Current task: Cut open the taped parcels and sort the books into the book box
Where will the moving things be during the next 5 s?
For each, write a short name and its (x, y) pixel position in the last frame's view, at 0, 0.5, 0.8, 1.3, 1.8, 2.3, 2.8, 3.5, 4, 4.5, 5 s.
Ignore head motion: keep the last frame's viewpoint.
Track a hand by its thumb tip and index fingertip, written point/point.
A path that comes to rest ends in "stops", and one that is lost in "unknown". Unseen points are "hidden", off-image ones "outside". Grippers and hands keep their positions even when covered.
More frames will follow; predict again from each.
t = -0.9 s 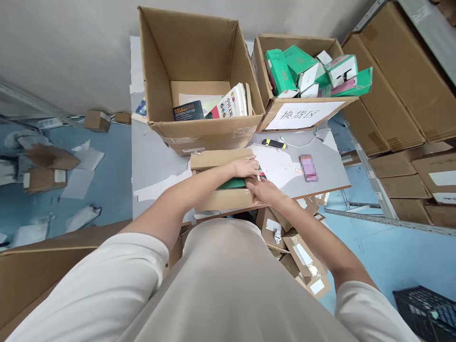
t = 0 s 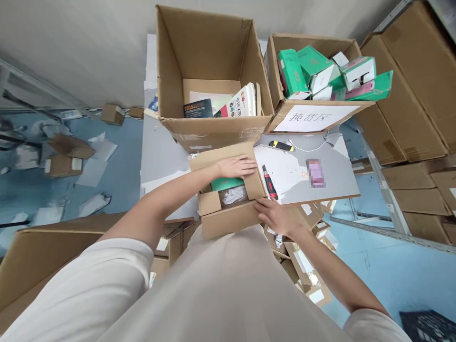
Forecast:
small opened cardboard shipping box: (228, 192) (229, 185) (232, 187) (234, 195) (231, 172) (234, 168) (229, 159) (224, 162) stops
green and white product box: (227, 183) (227, 183) (227, 183) (227, 183) (227, 183) (234, 170) (228, 165) (241, 202) (246, 200) stops
left hand: (244, 179)/(254, 175) (227, 210)/(218, 209) (200, 212)/(207, 199) (216, 230)/(203, 189) (209, 202)/(202, 171) (207, 199)/(200, 171) (205, 190)/(196, 161) (205, 192)/(200, 164) (250, 207)/(236, 182) (251, 209)/(235, 183) (245, 208)/(236, 184)
right hand: (259, 217)/(253, 205) (246, 203)/(246, 197) (264, 191)/(258, 190) (260, 210)/(265, 180) (247, 186)/(248, 166) (216, 177)/(210, 175) (241, 173)/(238, 167) (250, 209)/(247, 205) (247, 209)/(242, 193) (249, 207)/(244, 190) (255, 223)/(252, 224)

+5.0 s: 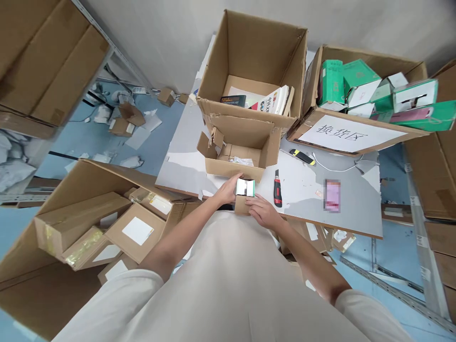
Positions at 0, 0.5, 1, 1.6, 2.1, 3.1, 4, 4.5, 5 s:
green and white product box: (245, 190) (243, 187) (241, 190) (238, 193) (237, 194) (237, 203) stops
pink thermos bottle: hidden hidden (245, 188) (243, 188) (241, 188) (239, 155) (237, 156) (239, 159) (254, 168)
left hand: (245, 198)/(243, 174) (247, 201)/(248, 182) (239, 189)/(247, 178) (244, 201)/(245, 178) (244, 200)/(245, 176) (237, 177)/(228, 154) (214, 177)/(229, 171) (212, 175)/(231, 173) (227, 200)/(238, 183)
right hand: (248, 213)/(245, 213) (247, 199)/(246, 183) (246, 200)/(252, 190) (240, 191)/(248, 185) (240, 193)/(246, 183) (251, 134)/(258, 129) (256, 135)/(254, 120) (271, 139)/(265, 129) (280, 163)/(290, 144)

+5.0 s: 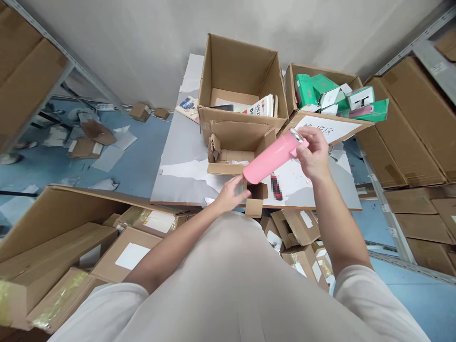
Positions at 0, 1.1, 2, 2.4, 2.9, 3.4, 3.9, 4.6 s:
small opened cardboard shipping box: (239, 148) (239, 148) (239, 148) (239, 148) (244, 145) (238, 147) (242, 144) (246, 143)
green and white product box: (253, 193) (248, 192) (253, 188) (251, 190) (252, 188) (252, 189) (376, 108) (348, 94)
pink thermos bottle: (272, 158) (252, 188) hidden hidden hidden hidden hidden hidden
left hand: (250, 191)/(251, 178) (252, 201)/(246, 182) (249, 199)/(249, 187) (249, 200)/(249, 182) (231, 180)/(236, 165) (223, 166)/(230, 156) (227, 164)/(230, 156) (229, 164)/(231, 155)
right hand: (297, 148)/(299, 134) (248, 194)/(253, 188) (255, 190)/(257, 176) (254, 191)/(250, 180) (252, 199)/(253, 187) (253, 199)/(254, 188) (378, 119)/(412, 112) (334, 100)/(344, 98)

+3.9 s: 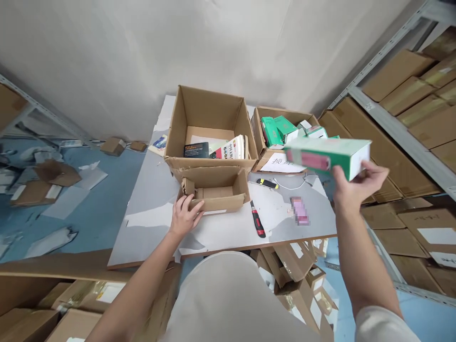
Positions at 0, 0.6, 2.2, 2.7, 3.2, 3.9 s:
small opened cardboard shipping box: (214, 191) (214, 191) (255, 226) (330, 279) (368, 341) (362, 338)
green and white product box: (328, 157) (307, 132) (301, 138) stops
left hand: (200, 212)/(203, 202) (203, 211)/(204, 202) (231, 246)/(216, 213) (297, 286)/(297, 246) (319, 308)/(330, 290) (302, 260)/(295, 249)
right hand: (331, 169)/(355, 165) (297, 138)/(304, 136) (265, 264)/(310, 260) (340, 334)/(364, 327) outside outside/(343, 328)

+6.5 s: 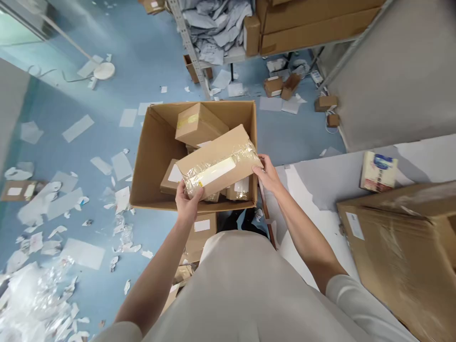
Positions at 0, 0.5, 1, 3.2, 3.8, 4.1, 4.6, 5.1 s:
taped parcel with square and narrow labels: (218, 163) (312, 178) (309, 179) (317, 224) stops
long taped cardboard parcel: (199, 124) (199, 124) (199, 124) (308, 131) (307, 171) (307, 174) stops
small taped parcel with white labels: (240, 187) (240, 187) (240, 187) (240, 187) (240, 187) (240, 187) (240, 187) (236, 179)
left hand: (203, 188)/(189, 177) (288, 195)/(278, 175) (284, 195)/(274, 176) unknown
right hand: (254, 167)/(256, 156) (346, 193)/(342, 184) (341, 197)/(346, 184) (355, 140)/(354, 139) (350, 183)/(346, 177) (350, 184)/(346, 177) unknown

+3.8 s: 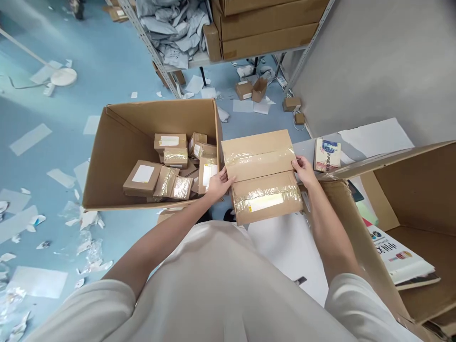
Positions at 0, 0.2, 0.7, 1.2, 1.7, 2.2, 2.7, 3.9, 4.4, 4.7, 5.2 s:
small taped parcel with white labels: (208, 176) (208, 176) (208, 176) (200, 173) (199, 175) (182, 162) (127, 128) (288, 272) (281, 265) (286, 267) (284, 264)

